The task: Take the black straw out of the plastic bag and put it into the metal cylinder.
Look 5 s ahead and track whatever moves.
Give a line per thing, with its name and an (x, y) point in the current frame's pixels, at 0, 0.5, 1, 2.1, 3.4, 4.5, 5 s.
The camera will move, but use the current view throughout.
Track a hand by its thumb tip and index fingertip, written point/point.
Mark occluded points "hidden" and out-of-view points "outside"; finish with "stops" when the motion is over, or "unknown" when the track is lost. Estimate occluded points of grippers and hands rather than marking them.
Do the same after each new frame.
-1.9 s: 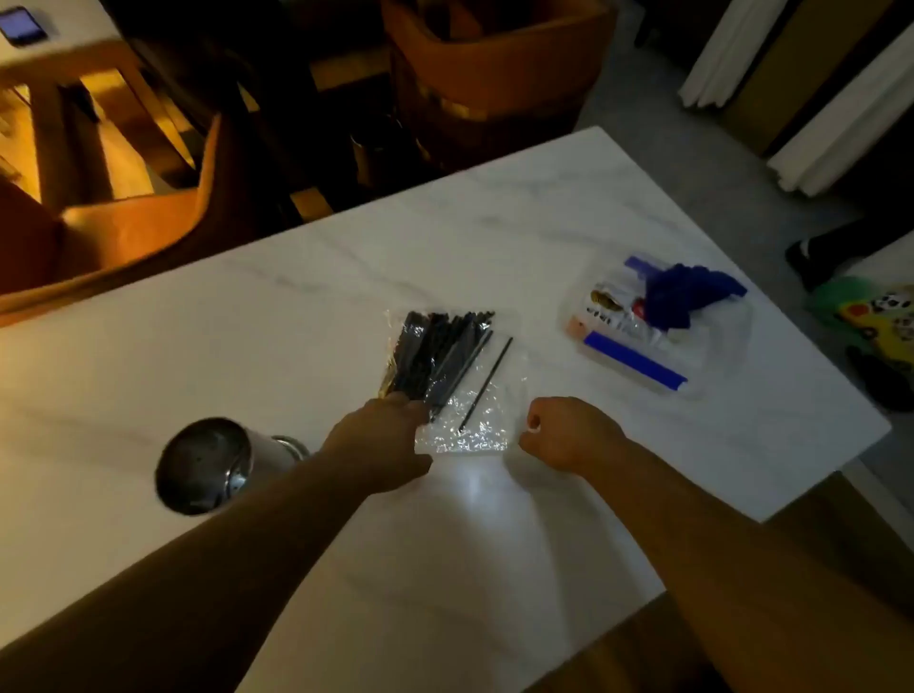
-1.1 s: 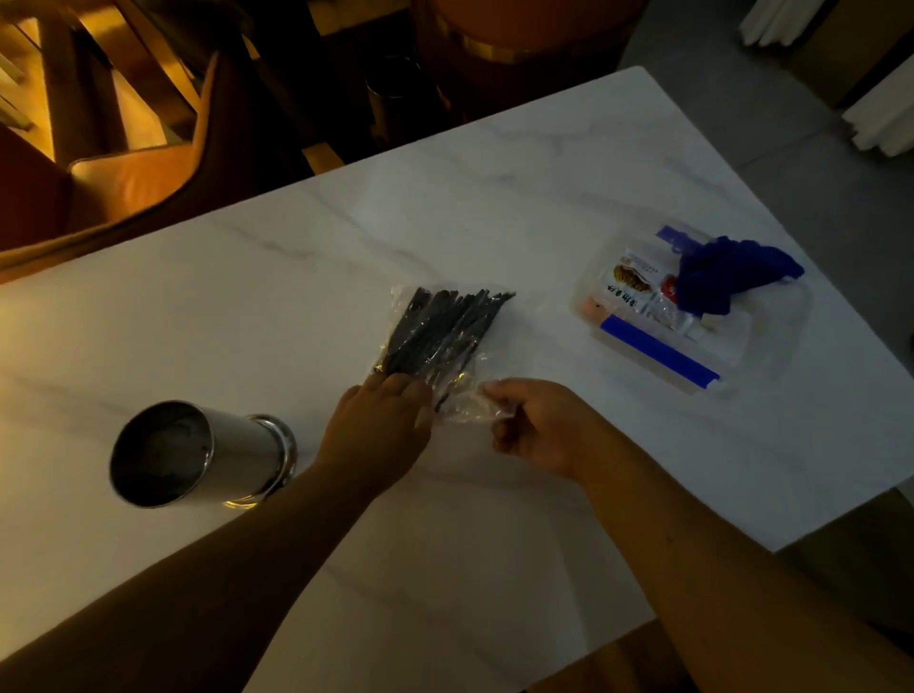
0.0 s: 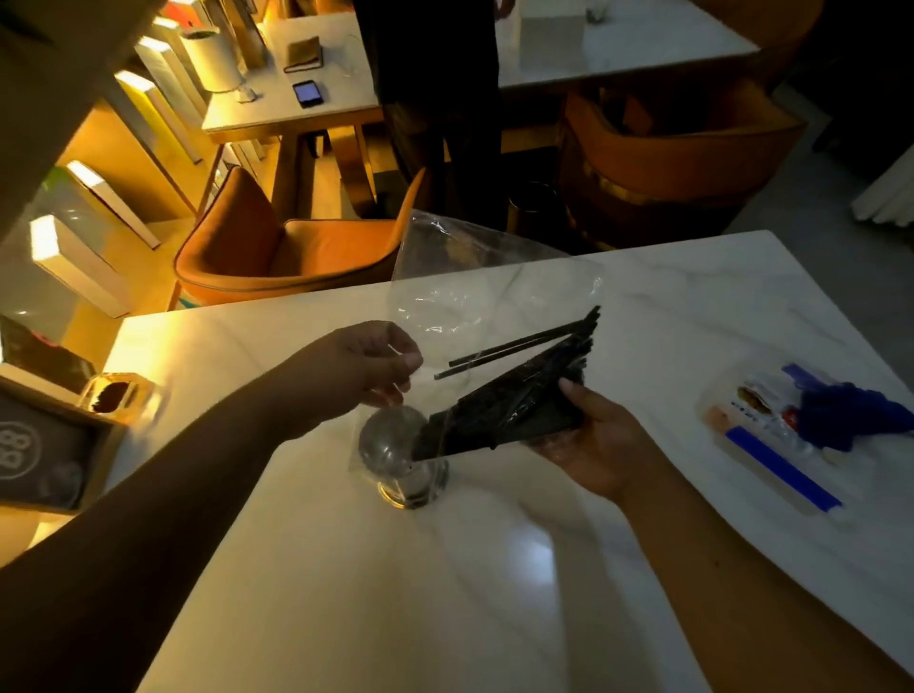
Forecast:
clear plastic bag: (488, 337) (425, 320) (435, 312) (444, 320) (487, 337) (405, 320) (377, 285)
bunch of black straws: (507, 400) (464, 379) (510, 370) (496, 405) (550, 414) (412, 425) (390, 432)
left hand: (410, 359)/(414, 360) (380, 380)/(318, 298) (297, 333)/(309, 324) (259, 281)/(298, 301) (358, 418)/(374, 425) (334, 436)/(345, 437) (328, 434)/(343, 430)
right hand: (550, 384)/(528, 375) (492, 366)/(484, 347) (564, 345)/(541, 340) (630, 329)/(606, 328) (620, 286)/(598, 293) (445, 231)/(442, 245) (379, 136)/(395, 166)

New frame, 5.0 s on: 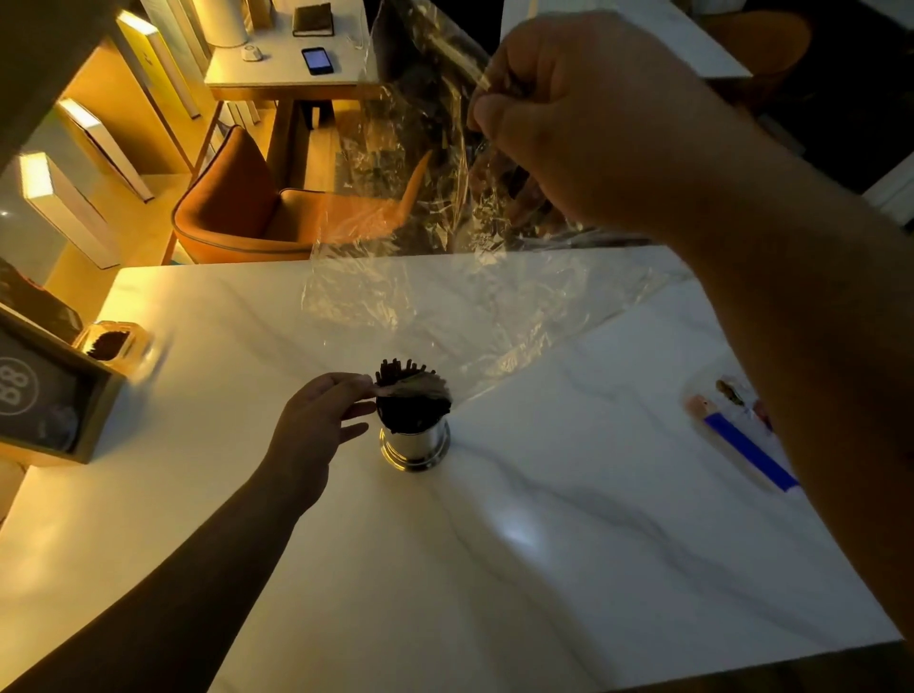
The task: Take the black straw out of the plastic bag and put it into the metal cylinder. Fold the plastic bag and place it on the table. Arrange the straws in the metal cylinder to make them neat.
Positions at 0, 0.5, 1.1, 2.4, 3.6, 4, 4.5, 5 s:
clear plastic bag: (450, 236) (614, 215) (759, 243) (591, 420) (400, 422) stops
bunch of black straws: (413, 397) (413, 397) (413, 397) (413, 397) (413, 397) (317, 440) (307, 444) (311, 444)
left hand: (361, 385)/(372, 383) (434, 329)/(387, 325) (522, 310)/(521, 310) (532, 487)/(520, 440) (296, 466)/(290, 441) (317, 456)/(301, 415) (292, 412)/(290, 407) (121, 313)/(128, 304)
right hand: (492, 93)/(493, 124) (734, 153)/(711, 153) (692, 378)/(682, 375) (585, 482)/(581, 440) (349, 473)/(364, 414) (339, 440)/(337, 414) (337, 413)/(337, 391) (351, 398)/(341, 390)

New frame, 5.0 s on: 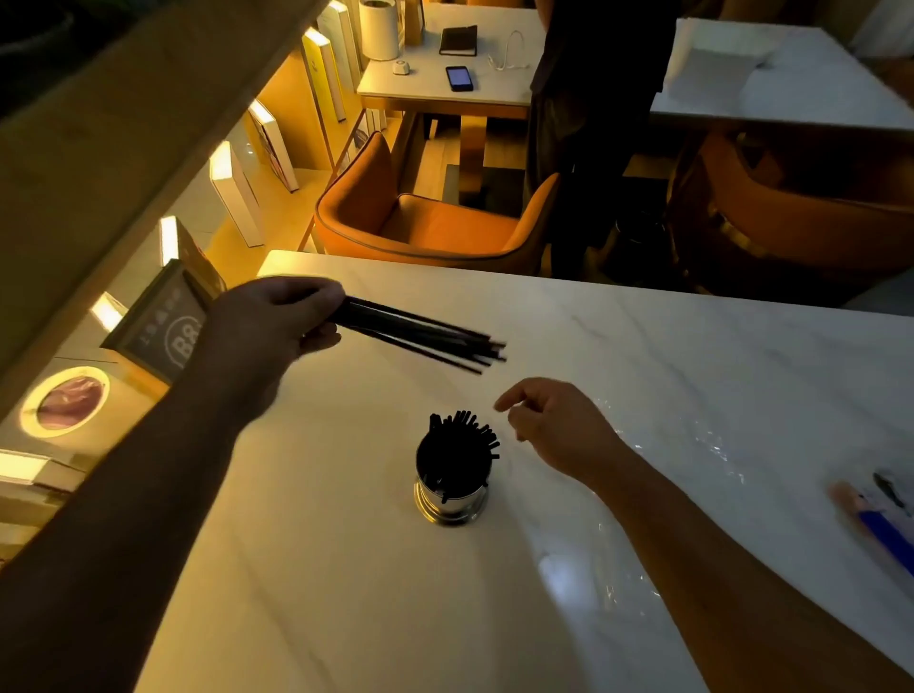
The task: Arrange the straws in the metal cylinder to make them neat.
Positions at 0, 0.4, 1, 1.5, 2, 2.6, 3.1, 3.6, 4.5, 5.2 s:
single black straw: hidden hidden hidden hidden (476, 382) (462, 557) (462, 557) (441, 603) hidden hidden
single black straw: hidden hidden hidden hidden hidden hidden hidden hidden (400, 514) (286, 686)
left hand: (334, 302)/(339, 295) (423, 403)/(424, 405) (440, 426)/(441, 425) (335, 292)/(338, 288) (430, 412)/(437, 413) (436, 405)/(436, 399) (451, 433)/(438, 393) (453, 436)/(439, 400) (442, 420)/(442, 417) (389, 483)/(355, 443)
right hand: (501, 416)/(490, 406) (504, 353)/(492, 370) (470, 434)/(472, 416) (504, 400)/(495, 400) (504, 358)/(492, 370) (490, 397)/(482, 398) (491, 537)/(505, 542) (463, 593)/(461, 584) (475, 419)/(469, 409) (536, 423)/(535, 420)

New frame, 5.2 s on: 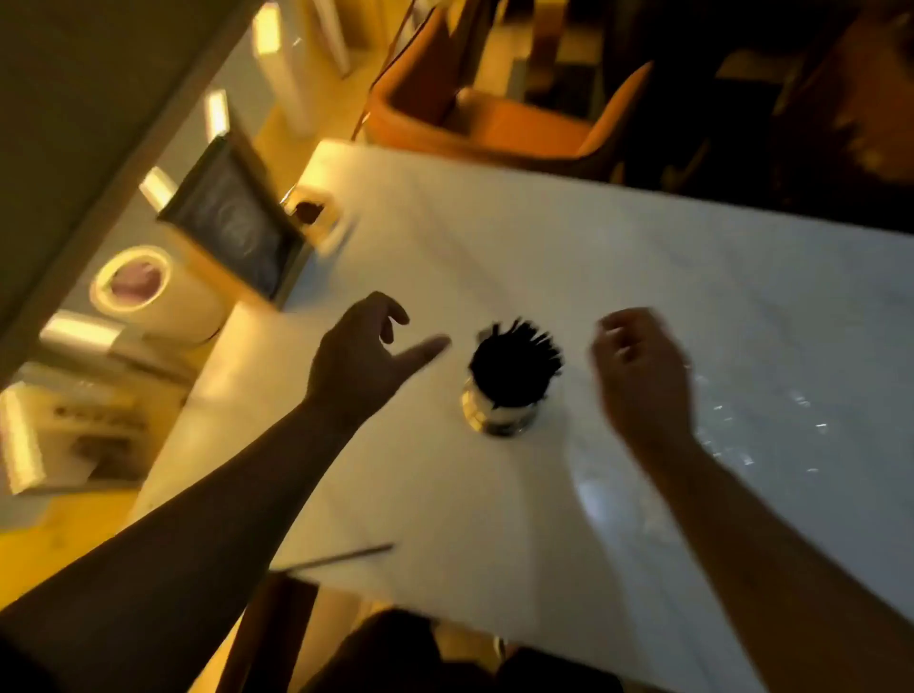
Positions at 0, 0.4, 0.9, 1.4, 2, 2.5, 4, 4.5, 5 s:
single black straw: (336, 559) (343, 561) (402, 343) hidden hidden hidden hidden hidden hidden
left hand: (441, 388)/(407, 346) (351, 557)/(356, 530) (391, 324)/(386, 299) (525, 348)/(514, 312) (513, 322)/(508, 314) (433, 170)/(431, 167) (453, 225)/(453, 220) (490, 305)/(481, 304) (492, 337)/(490, 331)
right hand: (607, 342)/(606, 339) (607, 406)/(606, 400) (597, 402)/(594, 393) (569, 371)/(573, 347) (541, 355)/(542, 340) (591, 333)/(580, 328) (563, 325)/(550, 315) (619, 236)/(592, 265) (532, 335)/(531, 320)

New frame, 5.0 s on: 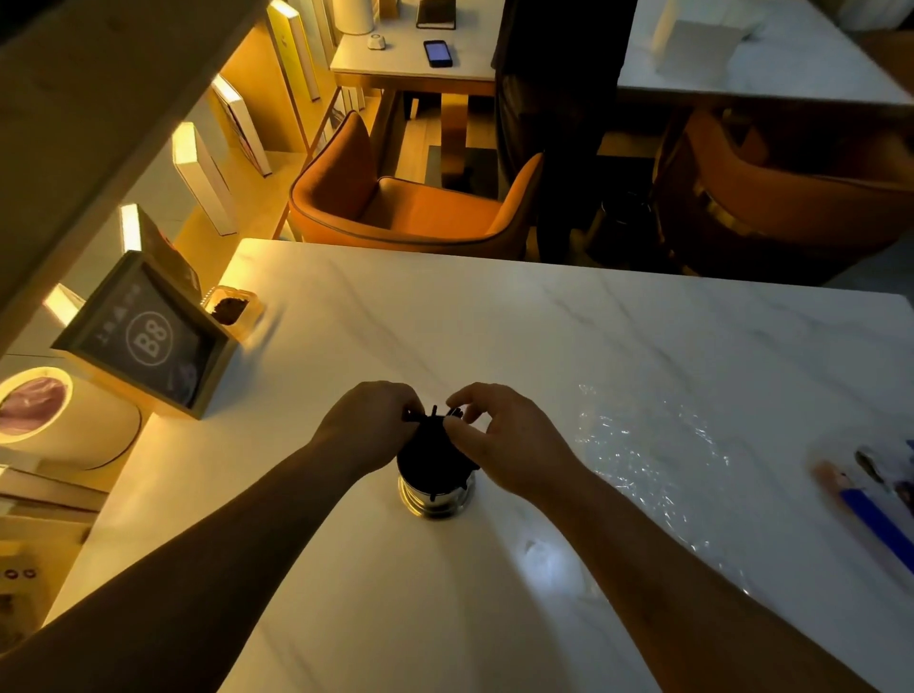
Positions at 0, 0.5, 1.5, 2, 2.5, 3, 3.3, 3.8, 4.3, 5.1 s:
left hand: (417, 420)/(416, 413) (377, 361)/(378, 355) (448, 493)/(424, 458) (460, 462)/(455, 446) (431, 430)/(436, 421) (311, 291)/(316, 281) (396, 390)/(403, 382) (423, 435)/(425, 424) (453, 446)/(454, 437) (414, 383)/(418, 373)
right hand: (448, 419)/(449, 402) (455, 413)/(452, 412) (466, 376)/(466, 402) (469, 444)/(465, 433) (468, 431)/(470, 427) (501, 413)/(482, 404) (491, 330)/(461, 340) (459, 397)/(464, 411) (467, 438)/(469, 429) (461, 419)/(469, 413)

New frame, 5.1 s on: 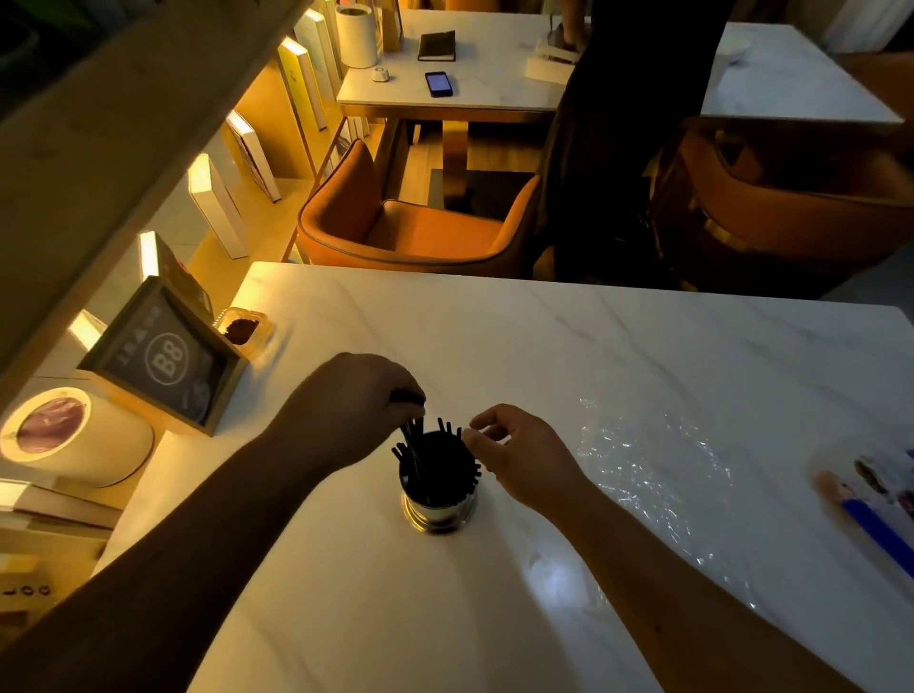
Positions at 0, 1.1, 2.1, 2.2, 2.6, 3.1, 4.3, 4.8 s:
left hand: (418, 398)/(422, 388) (412, 411)/(400, 405) (354, 317)/(353, 314) (320, 298)/(322, 292) (403, 410)/(405, 410) (460, 519)/(412, 423) (445, 453)/(432, 419) (431, 433)/(428, 428)
right hand: (464, 432)/(472, 426) (485, 375)/(481, 392) (487, 423)/(476, 417) (479, 424)/(469, 410) (481, 346)/(468, 374) (456, 418)/(470, 415) (466, 437)/(467, 427) (464, 440)/(463, 430)

